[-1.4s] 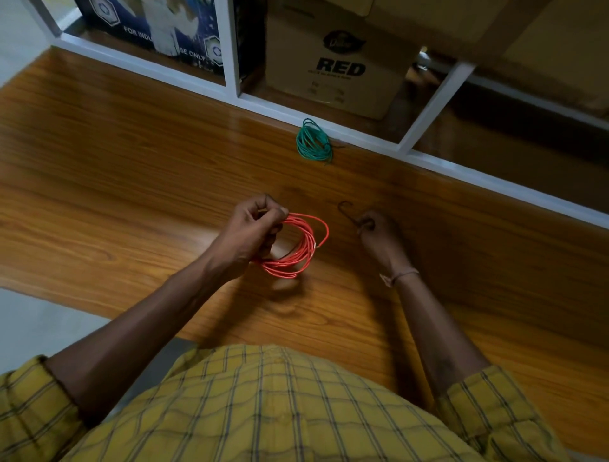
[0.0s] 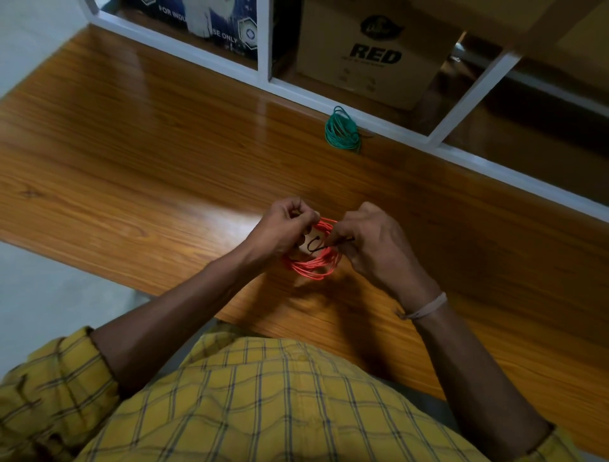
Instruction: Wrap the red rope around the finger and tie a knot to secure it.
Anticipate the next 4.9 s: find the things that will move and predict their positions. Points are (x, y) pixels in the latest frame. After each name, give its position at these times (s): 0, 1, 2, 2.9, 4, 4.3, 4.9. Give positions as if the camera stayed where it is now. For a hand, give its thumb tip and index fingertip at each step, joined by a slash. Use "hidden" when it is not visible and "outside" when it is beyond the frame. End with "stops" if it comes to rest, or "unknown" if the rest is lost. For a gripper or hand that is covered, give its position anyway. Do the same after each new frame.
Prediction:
coiled red rope: (315, 251) (322, 241) (303, 240) (318, 241) (319, 256) stops
black zip tie: (317, 245) (332, 212) (333, 219) (347, 214) (335, 242) (335, 244) (341, 238)
left hand: (316, 214)/(311, 221) (320, 207)/(319, 210) (322, 209)/(318, 212) (320, 203)/(321, 204) (327, 216)/(332, 214) (329, 218)/(333, 217) (329, 224)/(337, 217)
right hand: (343, 244)/(331, 240) (340, 226)/(344, 237) (341, 220)/(346, 204) (349, 205)/(349, 206) (343, 229)/(353, 238) (345, 228)/(356, 238) (366, 211)/(363, 216)

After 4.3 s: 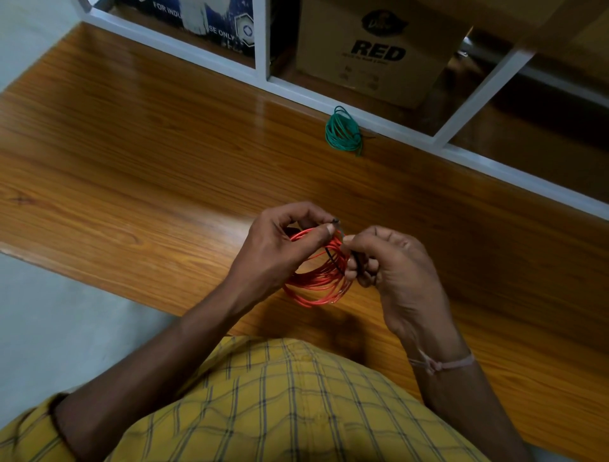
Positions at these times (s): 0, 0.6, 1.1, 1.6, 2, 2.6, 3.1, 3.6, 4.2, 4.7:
coiled red rope: (318, 270) (314, 267) (311, 278) (311, 282) (300, 290) (314, 291) (322, 268) (380, 203) (406, 157) (407, 156)
black zip tie: (333, 257) (340, 250) (334, 256) (322, 257) (344, 228) (356, 219) (334, 201) (391, 180) (440, 158) (449, 158)
coiled green rope: (344, 131) (344, 131) (344, 131) (344, 131) (344, 131) (344, 131) (344, 131) (344, 131) (349, 133) (365, 132)
left hand: (327, 229)/(332, 228) (327, 235)/(335, 228) (329, 237)/(335, 238) (332, 246)/(330, 250) (322, 256)/(317, 259) (332, 250)/(326, 256) (325, 232)/(322, 238) (355, 173)/(353, 185) (344, 180)/(360, 147) (351, 174)/(371, 142)
right hand: (344, 241)/(354, 253) (366, 222)/(363, 227) (351, 229)/(355, 230) (350, 228)/(351, 234) (377, 200)/(373, 198) (361, 204)/(361, 207) (358, 220)/(350, 224) (408, 192)/(395, 200) (379, 190)/(399, 159) (390, 175)/(416, 149)

